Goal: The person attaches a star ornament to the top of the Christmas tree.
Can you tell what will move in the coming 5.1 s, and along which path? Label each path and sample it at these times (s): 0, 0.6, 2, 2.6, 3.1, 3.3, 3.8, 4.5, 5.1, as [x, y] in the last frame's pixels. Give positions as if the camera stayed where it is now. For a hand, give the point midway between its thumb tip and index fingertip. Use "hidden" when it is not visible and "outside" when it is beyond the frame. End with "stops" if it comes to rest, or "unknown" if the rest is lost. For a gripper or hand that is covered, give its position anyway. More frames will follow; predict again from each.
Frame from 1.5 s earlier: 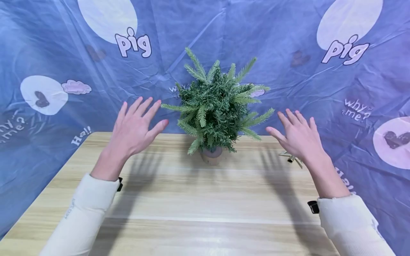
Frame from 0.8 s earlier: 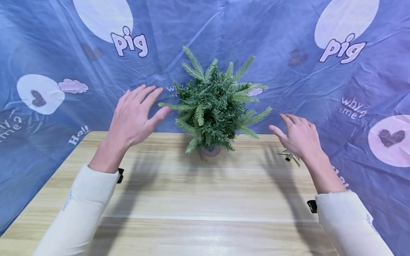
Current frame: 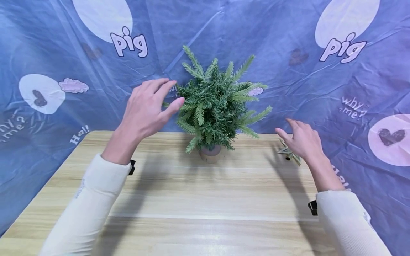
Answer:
left hand: [182, 89] [196, 81] [212, 77] [216, 81] [217, 85] [217, 85] unknown
right hand: [288, 123] [291, 125] [299, 133] [302, 136] [303, 142] [303, 145] [304, 150] [307, 154] [308, 150]

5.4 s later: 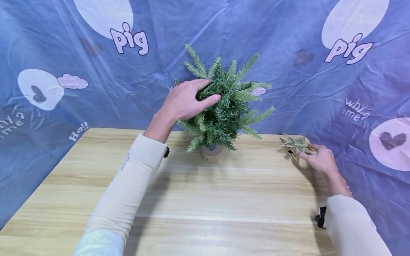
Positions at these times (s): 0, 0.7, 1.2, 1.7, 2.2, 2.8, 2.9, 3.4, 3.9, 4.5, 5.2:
gold star tree topper: [295, 145] [295, 137] [294, 134] [290, 129] [288, 124] [286, 120] [285, 119] [285, 112] [286, 107] [287, 99] [286, 87]
right hand: [310, 148] [309, 142] [308, 139] [305, 134] [303, 129] [301, 125] [300, 124] [299, 119] [300, 113] [301, 106] [301, 94]

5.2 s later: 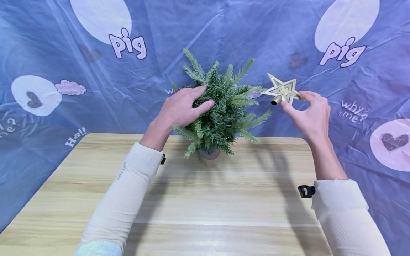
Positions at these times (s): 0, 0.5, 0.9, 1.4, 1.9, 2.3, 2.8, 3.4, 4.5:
gold star tree topper: [282, 90] [281, 81] [281, 74] [278, 66] [271, 60] [264, 57] [257, 55] [249, 52] [231, 44]
right hand: [296, 96] [297, 88] [296, 81] [291, 72] [283, 67] [275, 64] [267, 62] [259, 59] [241, 54]

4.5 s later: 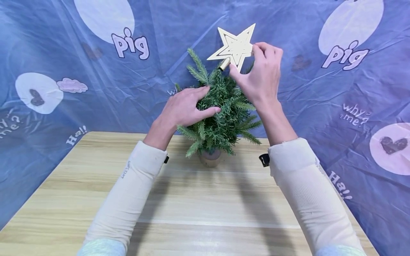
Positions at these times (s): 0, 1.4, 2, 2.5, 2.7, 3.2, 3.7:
gold star tree topper: [235, 48] [224, 57] stops
right hand: [245, 58] [237, 68] [237, 63] stops

